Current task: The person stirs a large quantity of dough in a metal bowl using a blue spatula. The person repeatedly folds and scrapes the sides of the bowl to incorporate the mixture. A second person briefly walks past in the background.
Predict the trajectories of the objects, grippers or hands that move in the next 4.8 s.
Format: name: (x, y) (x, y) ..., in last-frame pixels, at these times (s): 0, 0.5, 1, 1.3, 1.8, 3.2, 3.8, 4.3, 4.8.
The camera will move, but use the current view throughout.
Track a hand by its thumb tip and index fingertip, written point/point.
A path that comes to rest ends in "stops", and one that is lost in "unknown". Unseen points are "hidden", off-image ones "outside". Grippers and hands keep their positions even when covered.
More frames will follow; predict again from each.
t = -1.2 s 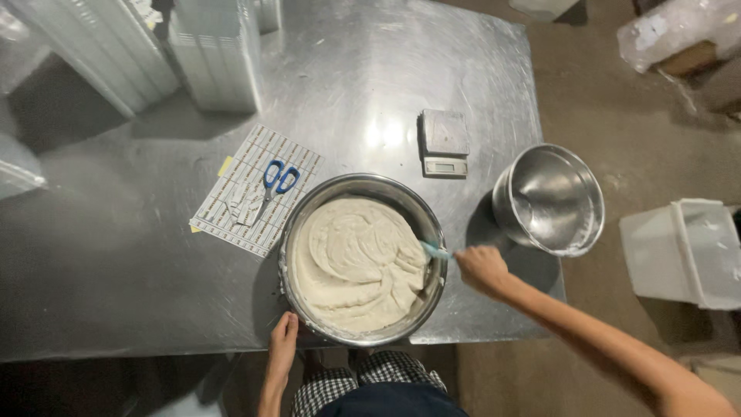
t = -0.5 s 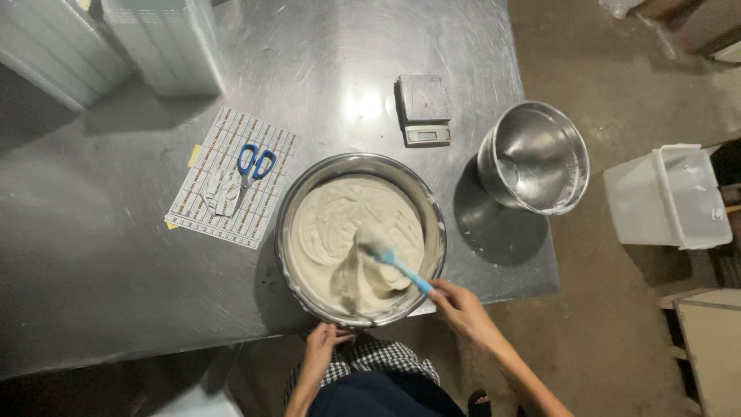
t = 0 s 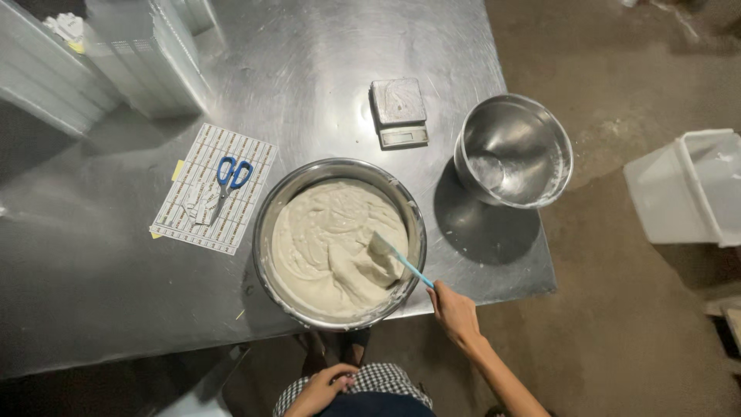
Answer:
blue spatula: (405, 263) (424, 253) (420, 279) (369, 343) (352, 308) (391, 340) (361, 296) (363, 282) (411, 235)
large metal bowl of dough: (339, 244) (339, 244) (345, 260) (339, 262) (348, 263) (344, 267) (346, 270) (342, 275) (348, 265)
left hand: (348, 378)/(358, 371) (311, 365)/(319, 356) (265, 298)/(270, 291) (269, 309)/(273, 303) (277, 311)/(283, 307) (288, 335)/(292, 343) stops
right hand: (428, 289)/(436, 290) (449, 276)/(458, 277) (437, 305)/(439, 303) (377, 361)/(379, 363) (366, 338)/(358, 332) (399, 348)/(400, 353) (372, 306)/(369, 304) (392, 283)/(393, 284) (429, 250)/(436, 252)

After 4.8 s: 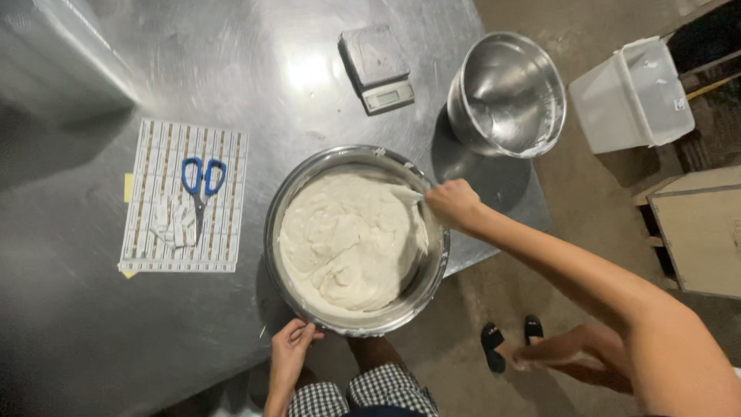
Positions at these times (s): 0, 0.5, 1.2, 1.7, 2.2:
blue spatula: (415, 196) (369, 290) (421, 262) (361, 272) (440, 251)
right hand: (437, 209)/(443, 209) (376, 290)/(370, 294) (430, 272)/(435, 267) (370, 277)/(377, 282) (459, 272)/(466, 273)

